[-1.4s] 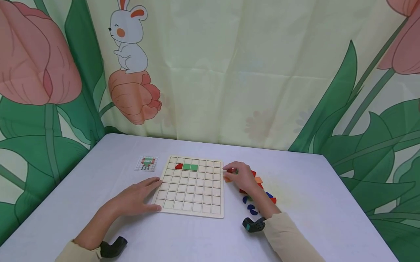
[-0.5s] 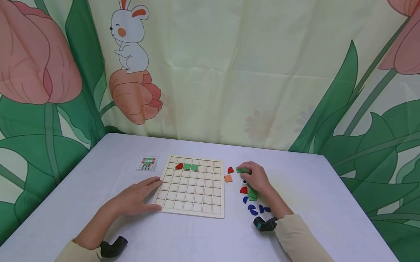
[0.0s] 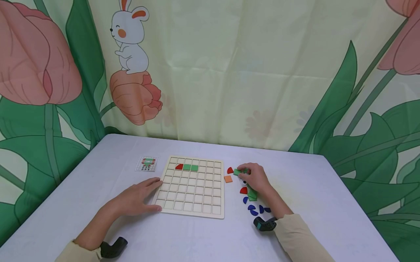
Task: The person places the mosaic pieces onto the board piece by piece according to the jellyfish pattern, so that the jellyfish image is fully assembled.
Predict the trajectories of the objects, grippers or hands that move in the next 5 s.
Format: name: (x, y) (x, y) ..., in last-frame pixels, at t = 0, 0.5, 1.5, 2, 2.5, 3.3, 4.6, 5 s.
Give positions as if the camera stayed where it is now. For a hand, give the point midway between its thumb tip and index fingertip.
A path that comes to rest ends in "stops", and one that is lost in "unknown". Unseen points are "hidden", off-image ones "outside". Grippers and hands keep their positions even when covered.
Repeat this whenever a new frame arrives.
green square tile: (237, 172) (232, 172) (217, 173) (215, 172) (209, 172) (203, 169) stops
right hand: (240, 172) (234, 173) (221, 175) (219, 174) (212, 173) (205, 171) (225, 171) (239, 174)

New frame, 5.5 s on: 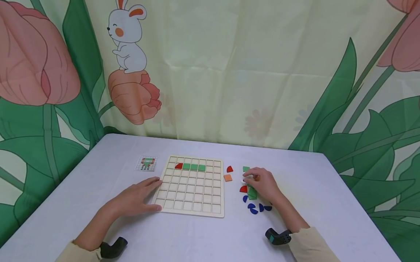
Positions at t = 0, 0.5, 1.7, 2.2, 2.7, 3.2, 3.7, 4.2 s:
red quarter-circle tile: (243, 189) (243, 189) (237, 186) (232, 183) (224, 176) (220, 173) (216, 172) (212, 170)
right hand: (246, 178) (244, 189) (237, 188) (232, 185) (224, 178) (221, 174) (218, 172) (214, 171)

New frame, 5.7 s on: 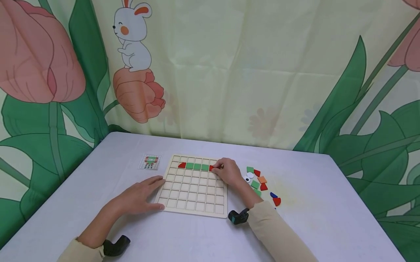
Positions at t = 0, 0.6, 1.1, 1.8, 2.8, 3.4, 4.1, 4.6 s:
orange square tile: (231, 178) (231, 178) (231, 178) (230, 178) (222, 178) (214, 177) stops
right hand: (214, 170) (220, 169) (229, 173) (233, 180) (225, 180) (217, 178) stops

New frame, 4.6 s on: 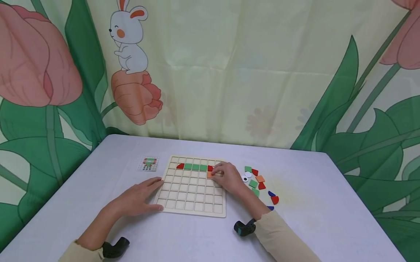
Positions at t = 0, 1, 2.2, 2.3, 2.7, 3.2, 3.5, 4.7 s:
round white eye tile: (245, 179) (245, 179) (245, 179) (245, 179) (243, 180) (236, 179) (229, 178) (213, 175)
right hand: (213, 177) (239, 179) (245, 179) (246, 179) (245, 182) (237, 180) (230, 179) (215, 176)

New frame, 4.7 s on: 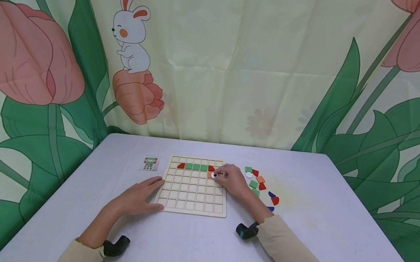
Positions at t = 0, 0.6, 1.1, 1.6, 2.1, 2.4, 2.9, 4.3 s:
round white eye tile: (214, 175) (210, 175) (202, 174) stops
right hand: (216, 176) (213, 177) (205, 176) (206, 175) (212, 176) (211, 176) (212, 176) (250, 176)

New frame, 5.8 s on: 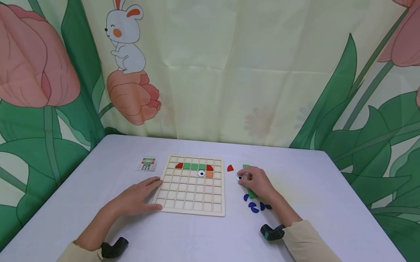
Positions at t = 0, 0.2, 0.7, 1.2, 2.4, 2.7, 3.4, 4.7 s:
round white eye tile: (240, 177) (238, 176) (231, 175) (217, 175) (210, 173) (209, 172) (204, 170) (189, 173)
right hand: (240, 179) (238, 179) (231, 179) (218, 177) (211, 174) (211, 174) (205, 171) (190, 174)

